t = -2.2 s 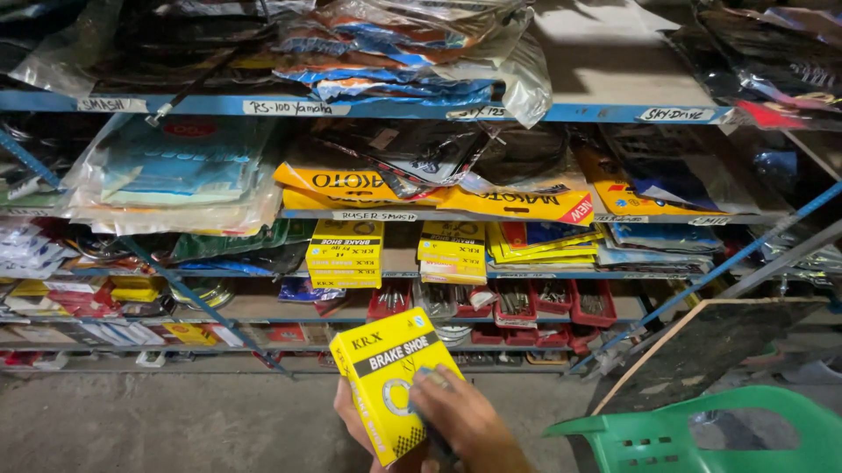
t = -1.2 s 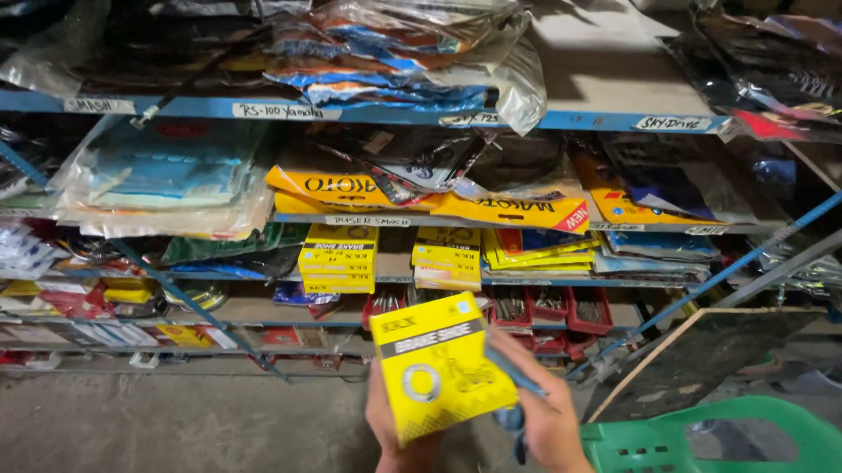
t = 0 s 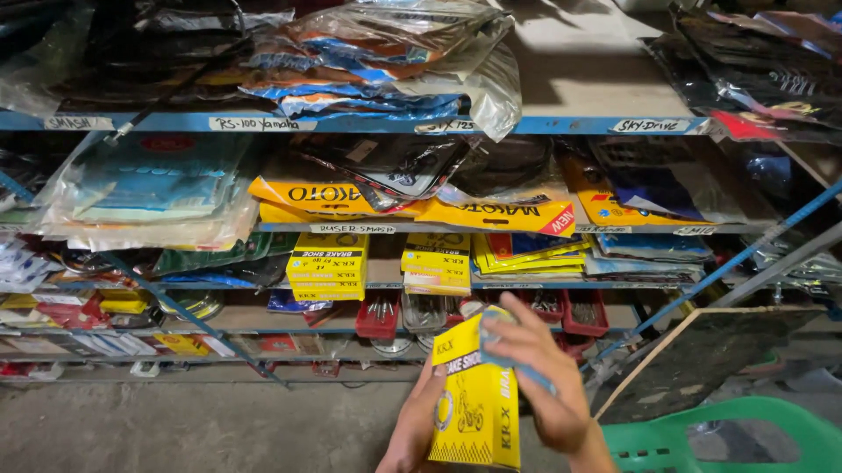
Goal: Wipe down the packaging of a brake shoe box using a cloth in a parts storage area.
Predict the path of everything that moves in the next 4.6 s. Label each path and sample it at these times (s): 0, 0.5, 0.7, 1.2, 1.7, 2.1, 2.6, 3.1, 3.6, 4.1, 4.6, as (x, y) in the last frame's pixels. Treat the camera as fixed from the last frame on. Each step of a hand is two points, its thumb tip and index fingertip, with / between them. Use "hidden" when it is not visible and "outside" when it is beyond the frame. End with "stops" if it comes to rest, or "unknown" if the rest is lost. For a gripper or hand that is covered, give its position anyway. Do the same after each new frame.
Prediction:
yellow brake shoe box: (475, 390) (470, 385) (474, 396) (464, 389) (447, 371) (439, 380) (449, 385) (460, 391) (461, 382) (439, 367) (473, 399)
blue cloth: (510, 347) (499, 380) (505, 341) (492, 359) (486, 411) (510, 340) (511, 319) (486, 321) (486, 326) (514, 411) (551, 363)
left hand: (437, 371)/(446, 349) (441, 372)/(453, 349) (441, 375)/(452, 353) (426, 374)/(436, 352) (417, 370)/(432, 353) (416, 379)/(426, 357) (405, 378)/(409, 355) (413, 378)/(416, 356) (417, 375)/(418, 354) (406, 371)/(412, 351) (437, 416)/(429, 376)
right hand: (511, 378)/(481, 357) (491, 414)/(481, 390) (505, 379)/(479, 352) (496, 382)/(475, 369) (496, 430)/(465, 411) (520, 326)/(510, 303) (513, 326)/(515, 305) (505, 348)/(481, 321) (509, 352)/(480, 328) (515, 415)/(497, 398) (543, 377)/(544, 349)

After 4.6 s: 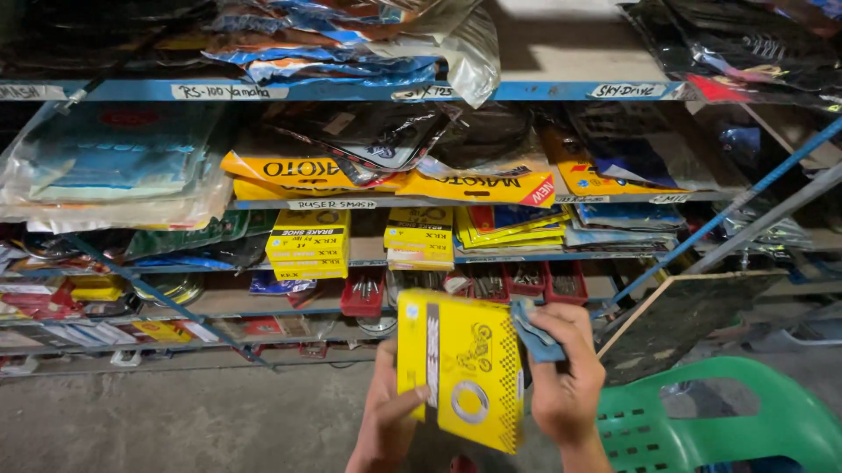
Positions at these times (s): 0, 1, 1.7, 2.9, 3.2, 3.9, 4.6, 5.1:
yellow brake shoe box: (459, 369) (421, 338) (427, 338) (421, 334) (442, 356) (443, 365) (437, 373) (433, 376)
blue cloth: (535, 332) (458, 365) (457, 380) (454, 381) (476, 305) (478, 303) (471, 309) (468, 336)
left hand: (423, 387)/(415, 349) (392, 345)/(399, 315) (398, 343)/(405, 313) (389, 341)/(399, 320) (401, 344)/(411, 341) (410, 356)/(414, 325) (404, 371)/(405, 336) (401, 382)/(392, 332)
right hand: (528, 346)/(529, 319) (490, 381)/(455, 354) (484, 387)/(449, 366) (450, 391)/(445, 383) (496, 336)/(465, 309) (497, 333)/(470, 303) (492, 340)/(463, 306) (493, 360)/(457, 335)

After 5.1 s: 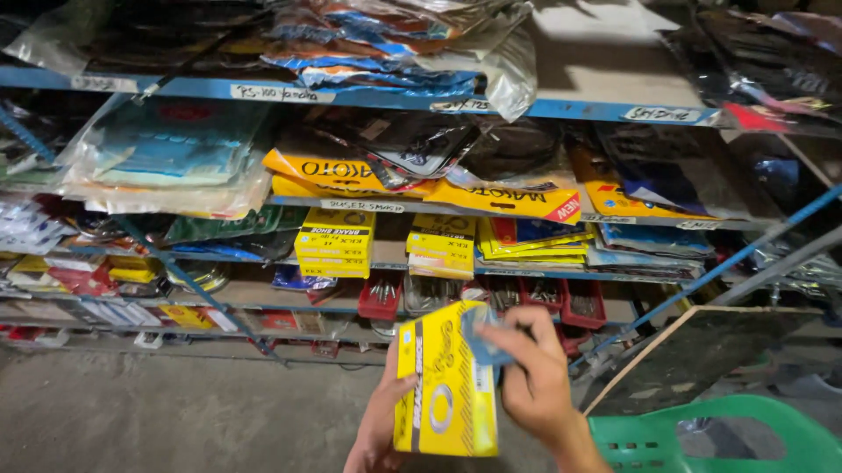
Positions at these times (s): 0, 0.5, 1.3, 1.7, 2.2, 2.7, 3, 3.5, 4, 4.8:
yellow brake shoe box: (446, 380) (444, 372) (465, 391) (442, 365) (453, 368) (453, 344) (469, 336) (471, 332) (448, 325) (449, 324)
blue cloth: (485, 338) (483, 359) (509, 332) (488, 396) (495, 349) (494, 326) (507, 322) (514, 301) (491, 322) (473, 301)
left hand: (415, 382)/(409, 334) (418, 367)/(422, 333) (435, 366)/(445, 337) (416, 349)/(428, 334) (419, 348)/(435, 335) (425, 341)/(444, 333) (433, 344)/(439, 320) (439, 341)/(450, 306) (414, 341)/(425, 308) (416, 338)/(431, 307)
right hand: (509, 363)/(475, 336) (510, 380)/(476, 354) (526, 363)/(497, 332) (495, 398)/(477, 384) (516, 372)/(490, 342) (501, 342)/(496, 307) (513, 347)/(499, 312) (527, 322)/(507, 290) (495, 347)/(483, 323) (497, 325)/(473, 297)

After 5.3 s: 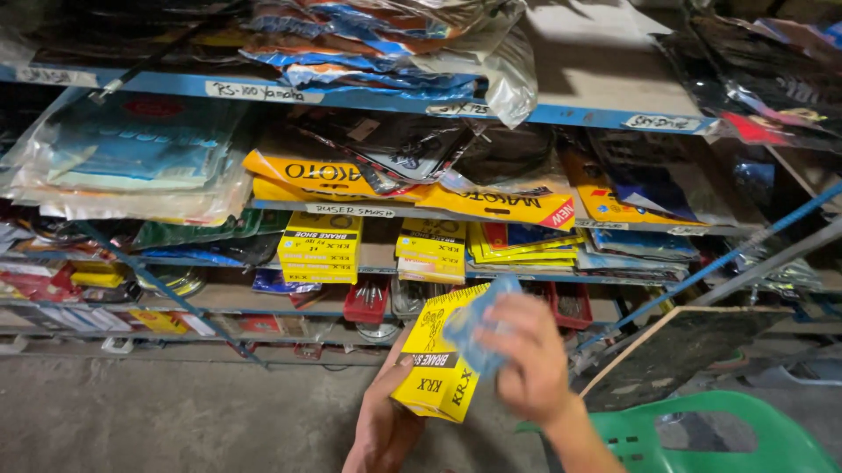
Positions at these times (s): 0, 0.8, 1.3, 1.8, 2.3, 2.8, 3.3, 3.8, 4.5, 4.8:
yellow brake shoe box: (443, 352) (447, 351) (452, 373) (453, 361) (446, 352) (435, 353) (420, 340) (431, 339) (391, 338) (392, 350)
blue cloth: (482, 327) (492, 337) (499, 366) (500, 330) (491, 337) (475, 370) (452, 361) (477, 336) (508, 377) (538, 357)
left hand: (412, 362)/(426, 323) (415, 371)/(426, 332) (409, 367)/(432, 329) (430, 378)/(438, 319) (421, 374)/(433, 325) (414, 379)/(423, 323) (402, 365)/(408, 327) (411, 358)/(433, 348) (378, 372)/(389, 348) (367, 397)/(368, 356)
right hand: (495, 351)/(475, 333) (490, 373)/(484, 356) (499, 423)/(491, 388) (497, 384)/(494, 356) (489, 373)/(483, 355) (481, 399)/(476, 374) (461, 393)/(456, 374) (460, 358)/(461, 343) (518, 363)/(507, 324) (533, 351)/(541, 322)

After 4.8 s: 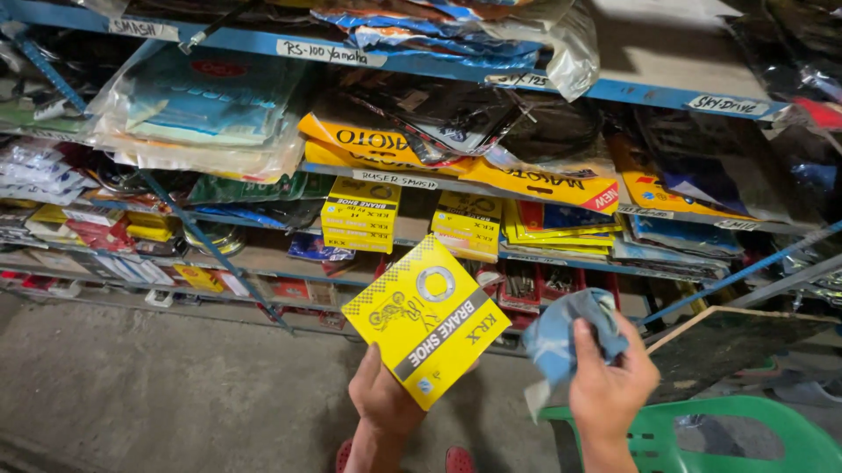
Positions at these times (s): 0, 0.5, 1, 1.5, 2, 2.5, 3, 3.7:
yellow brake shoe box: (426, 321) (428, 308) (442, 310) (430, 316) (443, 318) (448, 319) (458, 317) (453, 325)
blue cloth: (571, 339) (443, 371) (447, 385) (461, 340) (451, 341) (426, 365) (451, 349) (431, 350)
left hand: (400, 362)/(402, 325) (374, 338)/(399, 308) (388, 336)/(412, 301) (381, 329)/(407, 295) (376, 332)/(425, 309) (388, 346)/(442, 323) (400, 347)/(449, 328) (415, 356)/(434, 334)
right hand: (566, 332)/(575, 305) (446, 411)/(431, 370) (427, 414)/(421, 383) (459, 372)/(440, 330) (447, 365)/(435, 318) (407, 398)/(398, 355) (443, 378)/(438, 328) (416, 388)/(403, 339)

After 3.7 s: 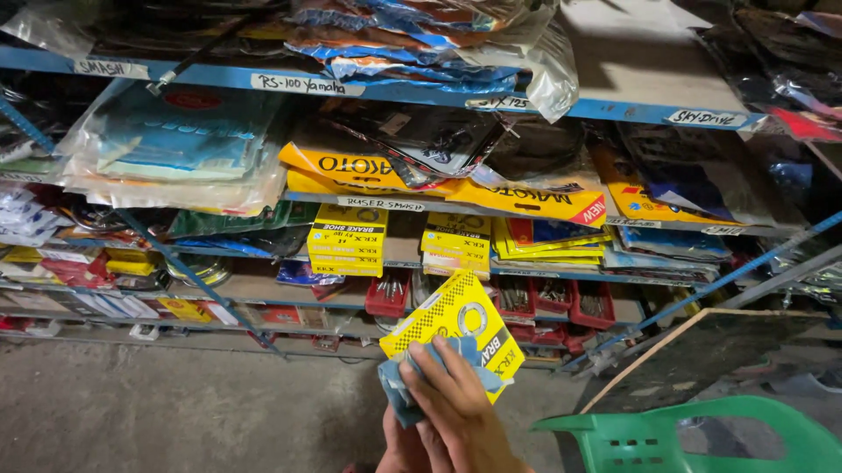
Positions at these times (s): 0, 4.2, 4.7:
yellow brake shoe box: (453, 342) (459, 382) (457, 370)
blue cloth: (432, 377) (459, 339) (493, 323)
left hand: (415, 376)/(433, 351) (426, 434)/(451, 402) (436, 406)/(448, 331)
right hand: (418, 419)/(402, 368) (433, 402)/(432, 326) (473, 365)/(478, 311)

